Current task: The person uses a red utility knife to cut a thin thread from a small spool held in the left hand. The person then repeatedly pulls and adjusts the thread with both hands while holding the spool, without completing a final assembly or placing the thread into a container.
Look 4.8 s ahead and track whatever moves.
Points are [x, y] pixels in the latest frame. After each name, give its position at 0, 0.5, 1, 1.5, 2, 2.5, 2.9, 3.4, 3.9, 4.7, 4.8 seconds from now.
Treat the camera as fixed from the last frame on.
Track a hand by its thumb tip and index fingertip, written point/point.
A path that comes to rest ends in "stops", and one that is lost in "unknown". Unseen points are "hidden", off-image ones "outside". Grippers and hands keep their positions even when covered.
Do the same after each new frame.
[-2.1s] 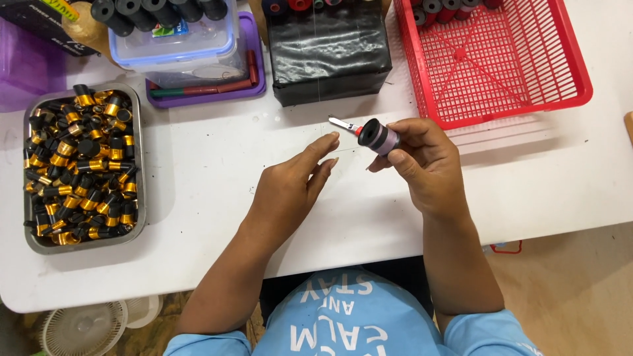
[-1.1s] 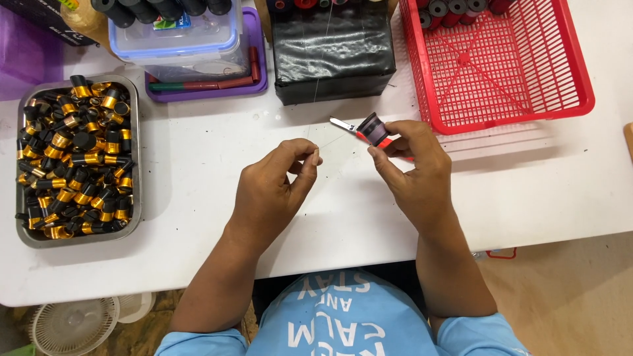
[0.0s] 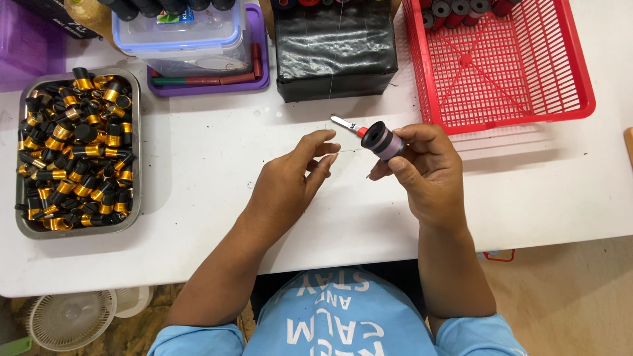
small black spool with purple thread: [383, 141] [342, 215] [371, 140] [376, 134] [383, 134] [364, 184] [344, 167] [372, 139] [381, 140] [378, 149] [377, 149]
left hand: [331, 159]/[332, 136] [308, 145]/[302, 110] [327, 162]/[327, 160] [326, 160]/[326, 158] [330, 161]/[332, 159] [326, 163]/[339, 140] [308, 154]/[309, 138] [327, 166]/[331, 162] [339, 174]/[344, 158] [359, 190]/[365, 152] [360, 190]/[365, 150]
right hand: [395, 159]/[397, 136] [356, 223]/[344, 200] [370, 156]/[385, 135] [377, 150]/[389, 131] [385, 153]/[401, 130] [377, 198]/[373, 167] [348, 187]/[350, 158] [373, 159]/[387, 136] [386, 156]/[395, 133] [393, 147]/[375, 133] [382, 154]/[373, 131]

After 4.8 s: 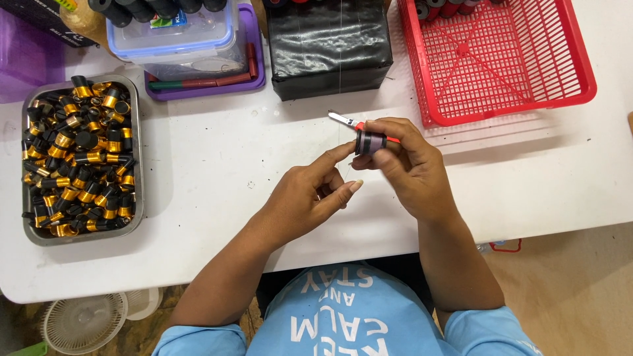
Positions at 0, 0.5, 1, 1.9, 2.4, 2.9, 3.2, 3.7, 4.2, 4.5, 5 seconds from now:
small black spool with purple thread: [372, 143] [377, 148] [381, 151] [382, 151] [379, 153] [381, 146] stops
left hand: [356, 186]/[360, 146] [358, 192]/[364, 149] [366, 198]/[371, 153] [366, 200]/[372, 153] [365, 198]/[370, 152] [363, 197]/[368, 143] [362, 197]/[367, 144] [366, 201]/[372, 149] stops
right hand: [377, 149]/[367, 126] [363, 159]/[368, 129] [374, 157]/[372, 136] [383, 158]/[380, 138] [372, 162]/[373, 141] [375, 159]/[375, 131] [371, 163]/[379, 135] [377, 158]/[381, 136] [390, 154]/[374, 118] [373, 160]/[378, 135] [388, 156]/[380, 138]

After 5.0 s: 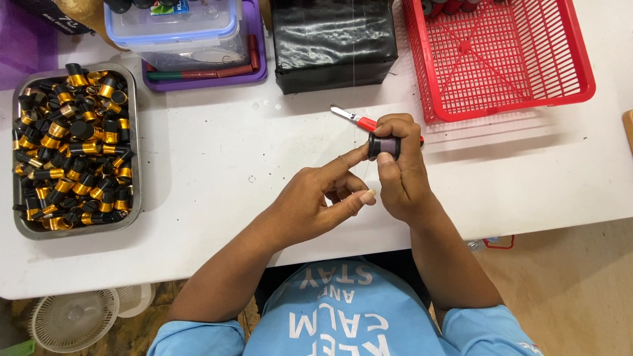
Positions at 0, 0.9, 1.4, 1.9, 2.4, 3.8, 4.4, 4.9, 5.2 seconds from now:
small black spool with purple thread: [385, 146] [386, 120] [376, 136] [340, 203] [369, 133] [373, 139] [335, 198] [369, 130] [376, 126]
left hand: [366, 197]/[372, 147] [351, 172]/[351, 127] [339, 162]/[343, 121] [297, 131]/[280, 84] [324, 163]/[323, 157] [323, 159]/[332, 123] [296, 138]/[269, 90] [312, 158]/[311, 157] [316, 160]/[314, 157]
right hand: [389, 154]/[381, 135] [395, 134]/[404, 108] [385, 148]/[389, 124] [351, 207]/[340, 185] [370, 148]/[379, 126] [381, 156]/[388, 129] [342, 210]/[334, 184] [369, 147]/[380, 127] [376, 142]/[391, 123]

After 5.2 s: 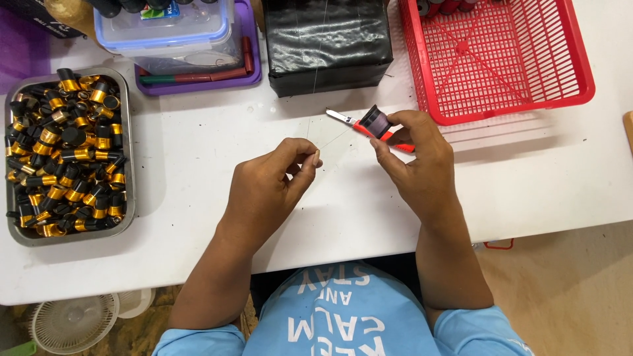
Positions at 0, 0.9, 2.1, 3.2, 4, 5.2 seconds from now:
small black spool with purple thread: [376, 123] [367, 146] [378, 121] [349, 206] [367, 127] [357, 182]
left hand: [315, 158]/[313, 155] [315, 157]/[319, 147] [307, 154]/[307, 151] [300, 151]/[311, 129] [309, 154]/[304, 153] [305, 153]/[314, 141]
right hand: [376, 139]/[391, 119] [380, 164]/[383, 139] [376, 138]/[395, 121] [366, 215]/[355, 187] [365, 145]/[384, 124] [373, 196]/[370, 166]

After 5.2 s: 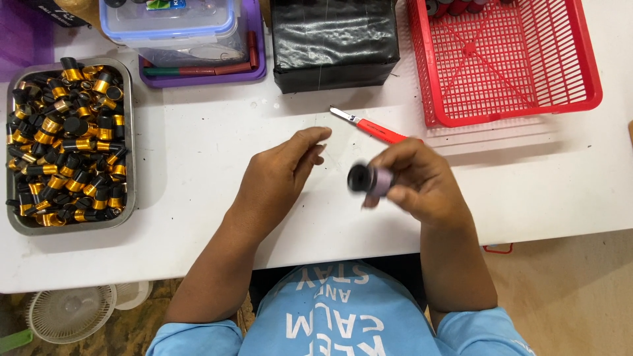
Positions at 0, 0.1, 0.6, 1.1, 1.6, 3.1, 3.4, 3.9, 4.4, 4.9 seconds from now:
small black spool with purple thread: [369, 180] [357, 218] [360, 141] [378, 128] [385, 133] [362, 133] [372, 131] [378, 131] [381, 135] [333, 226]
left hand: [317, 149]/[326, 138] [311, 141]/[319, 121] [308, 147]/[307, 146] [314, 151]/[311, 150] [320, 153]/[320, 149] [309, 147]/[308, 145] [311, 147]/[312, 145] [312, 147]/[312, 143] [321, 149]/[323, 140] [304, 137]/[299, 112]
right hand: [385, 195]/[381, 164] [375, 226]/[362, 197] [358, 160]/[370, 137] [376, 148]/[395, 129] [389, 153]/[404, 132] [360, 149]/[377, 131] [369, 150]/[389, 132] [378, 153]/[398, 132] [381, 156]/[401, 135] [348, 235]/[337, 212]

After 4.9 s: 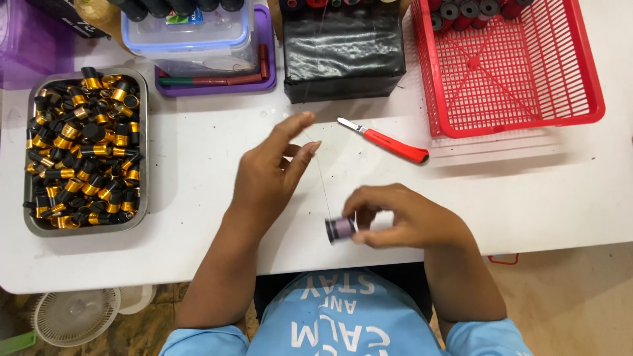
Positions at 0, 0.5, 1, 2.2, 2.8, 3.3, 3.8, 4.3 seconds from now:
small black spool with purple thread: [341, 229] [376, 138] [385, 132] [392, 134] [386, 146] [337, 222] [372, 138] [384, 133]
left hand: [314, 142]/[310, 117] [323, 154]/[321, 152] [322, 155]/[322, 152] [325, 154]/[323, 149] [320, 154]/[330, 137] [314, 147]/[309, 116] [318, 154]/[317, 153] [320, 153]/[318, 150]
right hand: [356, 238]/[345, 216] [374, 154]/[390, 136] [381, 148]/[401, 130] [391, 155]/[413, 136] [395, 167]/[405, 146] [350, 231]/[340, 209] [369, 156]/[386, 138] [382, 152]/[402, 136]

